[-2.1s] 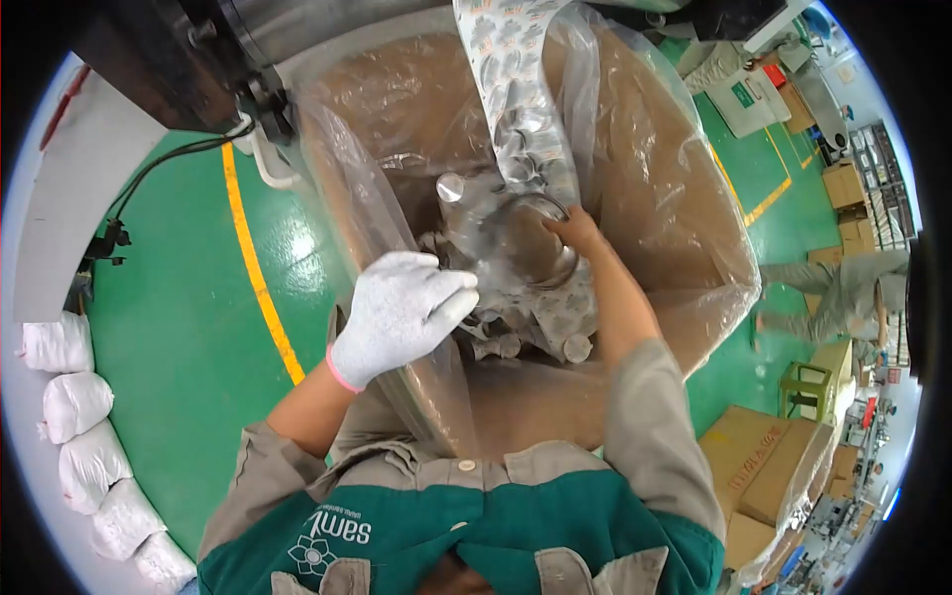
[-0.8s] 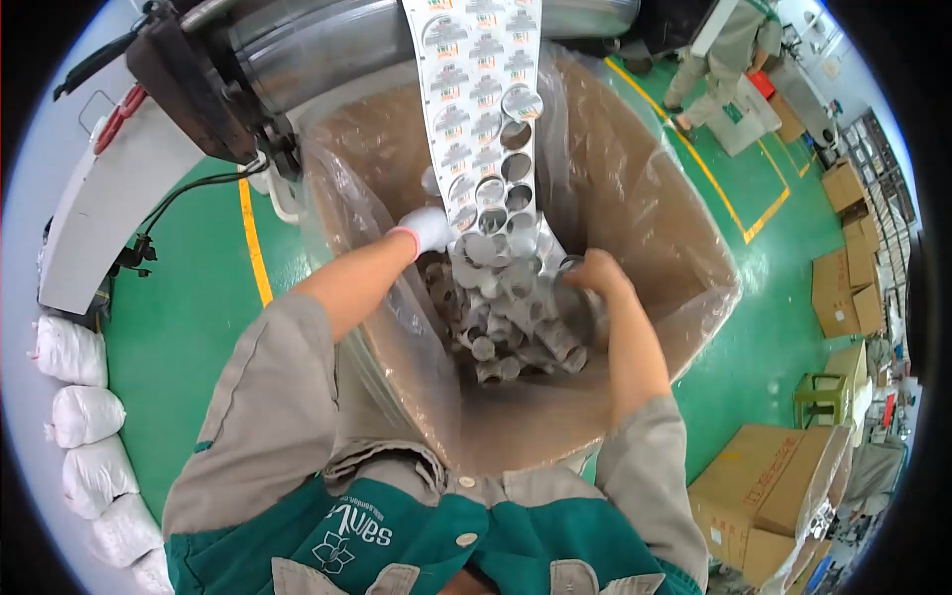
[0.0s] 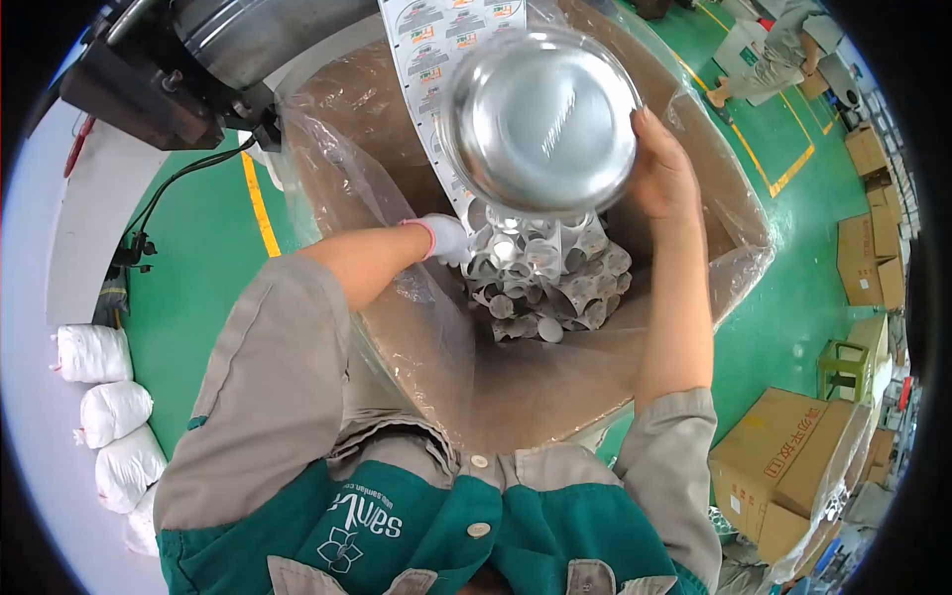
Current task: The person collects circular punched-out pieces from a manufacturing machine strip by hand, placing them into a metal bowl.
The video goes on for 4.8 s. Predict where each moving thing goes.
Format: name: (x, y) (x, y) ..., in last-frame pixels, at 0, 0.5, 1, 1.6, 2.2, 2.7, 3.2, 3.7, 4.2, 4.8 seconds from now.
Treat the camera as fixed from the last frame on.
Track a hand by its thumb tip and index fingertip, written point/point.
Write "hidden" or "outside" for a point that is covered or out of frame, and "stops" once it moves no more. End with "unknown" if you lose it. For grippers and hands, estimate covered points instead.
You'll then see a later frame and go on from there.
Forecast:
stainless steel bowl: (541, 122) (571, 174) (623, 247) (624, 261) (574, 156) (577, 230) (568, 207) (525, 114) (621, 225) (647, 223)
printed die-cut foil strip: (434, 104) (463, 119) (501, 141) (474, 97) (464, 66) (477, 101) (460, 92) (469, 165) (480, 157) (478, 159)
left hand: (465, 261)/(455, 262) (460, 265)/(449, 260) (485, 243)/(474, 238) (478, 204)/(467, 209) (462, 145)/(456, 140) (485, 166)/(482, 165) (482, 236)/(468, 239) (481, 250)/(469, 249) (504, 263)/(463, 268) (531, 326)/(543, 284)
right hand: (634, 113)/(612, 102) (628, 130)/(614, 124) (620, 209)/(640, 189) (615, 227)/(633, 209) (645, 133)/(630, 124) (587, 251)/(603, 234) (580, 174)/(607, 176) (597, 118)/(575, 125) (615, 194)/(635, 179) (644, 190)/(666, 179)

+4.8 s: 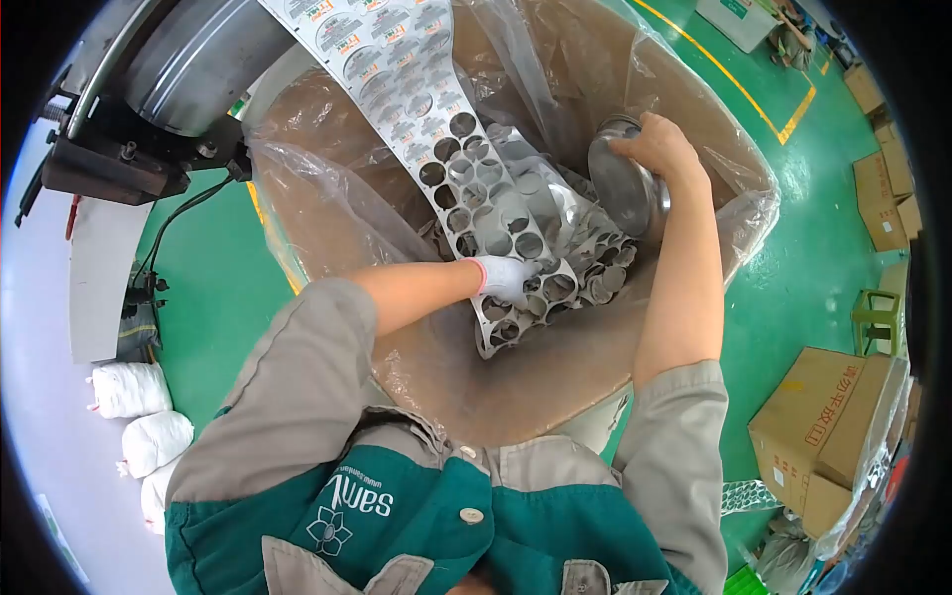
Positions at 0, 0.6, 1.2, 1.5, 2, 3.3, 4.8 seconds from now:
stainless steel bowl: (626, 181) (617, 187) (506, 187) (473, 219) (455, 247) (516, 243) (527, 243)
printed die-cut foil strip: (443, 149) (402, 70) (408, 48) (401, 45) (359, 46) (363, 70) (372, 65)
bunch of round foil lids: hidden hidden hidden (439, 151) (451, 120) (495, 134) (505, 133)
left hand: (523, 309)/(535, 264) (418, 152)/(400, 138) (398, 105)/(427, 105) (398, 126)/(434, 128) (391, 131)/(419, 139) (402, 143)/(413, 134) (384, 133)/(400, 127)
right hand: (614, 146)/(641, 131) (607, 155)/(631, 135) (493, 133)/(500, 110) (448, 163)/(454, 131) (466, 121)/(475, 134) (507, 136)/(501, 132) (518, 128)/(505, 130)

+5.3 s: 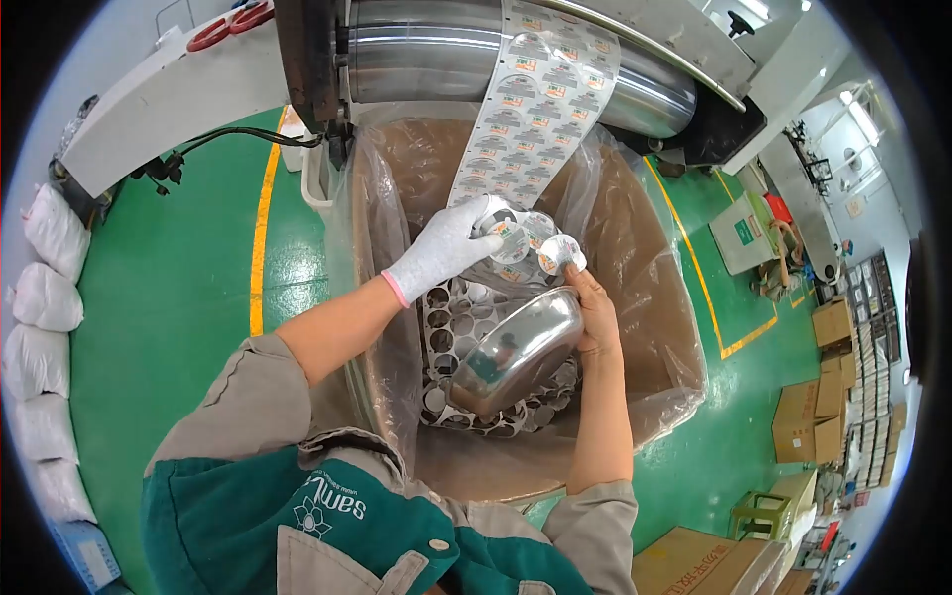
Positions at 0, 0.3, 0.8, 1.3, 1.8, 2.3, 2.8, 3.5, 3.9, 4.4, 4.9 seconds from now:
stainless steel bowl: (515, 353) (503, 347) (508, 348) (504, 347) (501, 344) (494, 349) (481, 336) (525, 342) (547, 306) (540, 351) (538, 336)
printed die-cut foil strip: (518, 156) (517, 147) (541, 139) (551, 156) (550, 156) (552, 160) (559, 167) (561, 161) (624, 182) (579, 187) (562, 192)
bunch of round foil lids: (559, 254) (554, 254) (557, 249) (553, 251) (552, 254) (542, 252) hidden hidden hidden (571, 269) (545, 272)
left hand: (499, 240)/(501, 218) (499, 239)/(494, 218) (496, 238)/(494, 219) (500, 235)/(500, 208) (504, 238)/(502, 213) (505, 236)/(501, 213) (505, 238)/(501, 220) (515, 160)/(513, 158) (535, 207)/(542, 211) (512, 206)/(526, 221) (519, 213)/(530, 252)
right hand: (570, 261)/(557, 257) (563, 263)/(551, 258) (570, 260)/(554, 254) (566, 263)/(549, 257) (563, 263)/(546, 261) (556, 261)/(544, 272) (544, 265)/(539, 272) (547, 277)/(559, 263) (548, 249)/(561, 216) (582, 268)/(587, 260) (554, 279)/(562, 245)

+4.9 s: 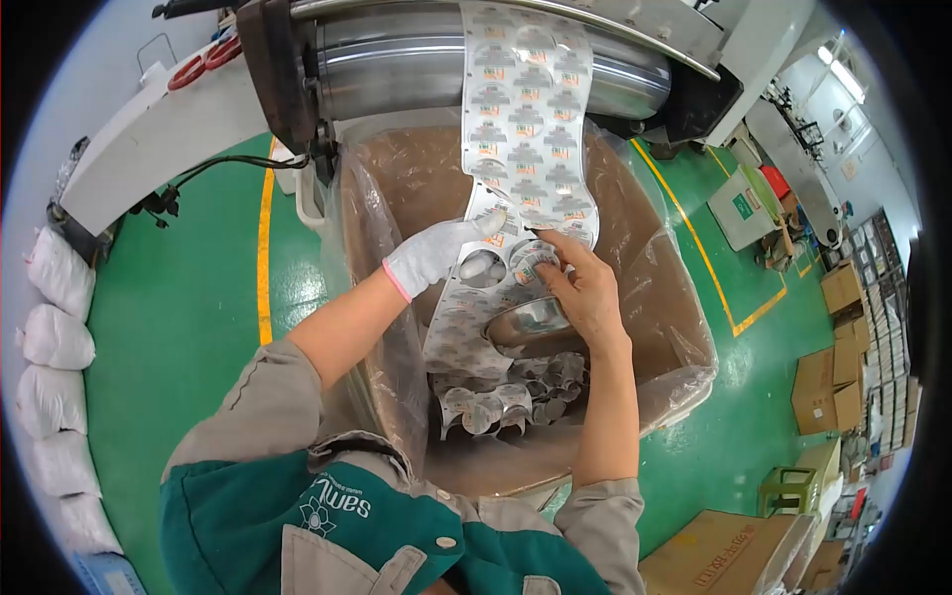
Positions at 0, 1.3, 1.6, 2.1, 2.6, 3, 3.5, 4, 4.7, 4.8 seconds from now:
stainless steel bowl: (533, 327) (543, 388) (511, 331) (495, 320) (524, 343) (502, 337) (511, 348) (509, 340) (499, 337) (498, 337)
printed die-cut foil strip: (524, 178) (513, 183) (524, 140) stops
bunch of round foil lids: (533, 263) (559, 292) (556, 253) (563, 239) (536, 214) (538, 240) (524, 254) (532, 247) (538, 234) (534, 231)
left hand: (500, 207)/(516, 245) (481, 202)/(493, 214) (465, 163)/(445, 147) (548, 257)/(526, 221) (522, 210)/(513, 202) (528, 230)/(528, 229) (522, 230)/(527, 237) (519, 216)/(516, 227) (529, 221)/(530, 215) (534, 239)/(532, 216)
right hand: (543, 269)/(546, 235) (570, 286)/(580, 278) (575, 250)/(579, 252) (583, 241)/(583, 245) (558, 260)/(570, 253) (545, 255)/(546, 260) (533, 267)/(533, 278) (548, 259)/(546, 269) (557, 246)/(554, 257) (557, 244)/(554, 256)

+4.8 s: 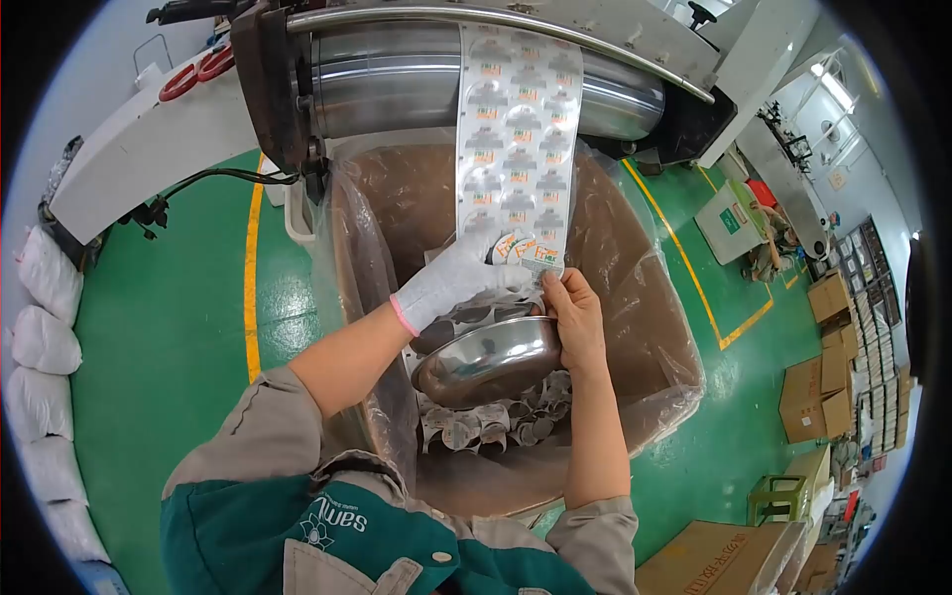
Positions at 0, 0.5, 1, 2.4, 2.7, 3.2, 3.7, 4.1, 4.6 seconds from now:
stainless steel bowl: (488, 363) (495, 373) (508, 361) (520, 378) (517, 371) (516, 371) (500, 377) (515, 330) (486, 356)
bunch of round foil lids: (525, 257) (524, 255) (528, 271) (529, 293) (531, 297) (531, 300) (527, 305) (549, 275) (512, 276)
left hand: (525, 266)/(523, 241) (519, 273)/(520, 241) (521, 286)/(520, 273) (523, 304)/(529, 293) (526, 303)/(529, 292) (526, 303)/(528, 294) (525, 305)/(523, 293) (530, 312)/(553, 267) (508, 268)/(512, 263)
right hand: (548, 271)/(544, 283) (529, 293)/(532, 295) (546, 292)/(553, 275) (555, 298)/(571, 266) (548, 294)/(562, 267) (545, 299)/(558, 269) (534, 310)/(538, 296) (562, 300)/(563, 284) (552, 282)/(552, 272)

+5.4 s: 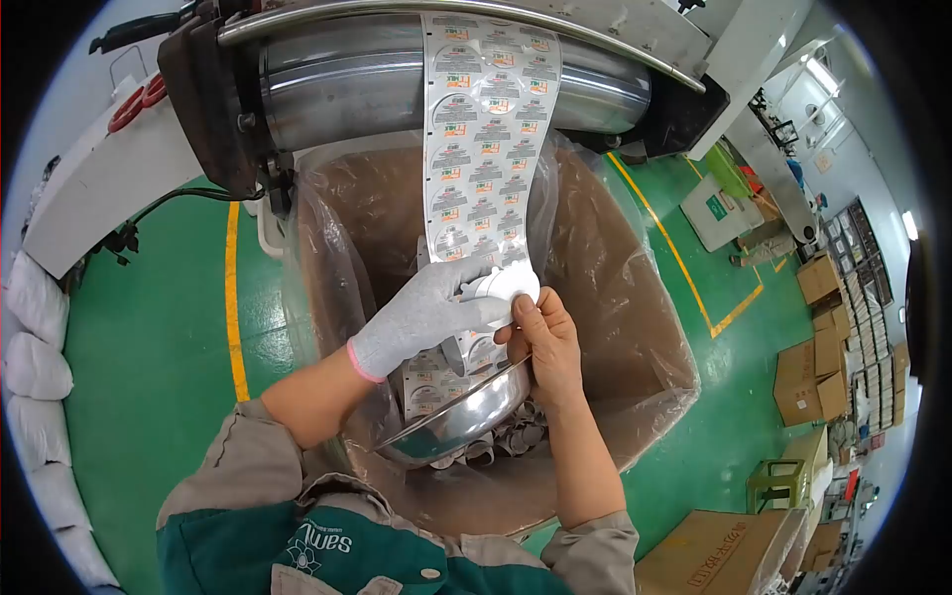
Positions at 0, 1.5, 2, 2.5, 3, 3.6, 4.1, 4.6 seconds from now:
stainless steel bowl: (457, 416) (487, 413) (488, 417) (480, 420) (471, 401) (478, 410) (536, 475) outside
bunch of round foil lids: (504, 289) (495, 303) (497, 306) (503, 299) (503, 291) (503, 285) (479, 260) (527, 350)
left hand: (505, 305)/(504, 283) (494, 307)/(494, 284) (499, 310)/(498, 290) (473, 248)/(494, 278) (507, 303)/(502, 278) (505, 298)/(510, 273) (481, 272)/(483, 239) (532, 374)/(541, 322)
right hand: (523, 293)/(519, 310) (532, 301)/(523, 314) (519, 315)/(518, 309) (515, 305)/(511, 314) (516, 303)/(514, 311) (520, 306)/(515, 319) (601, 457)/(611, 437) unknown

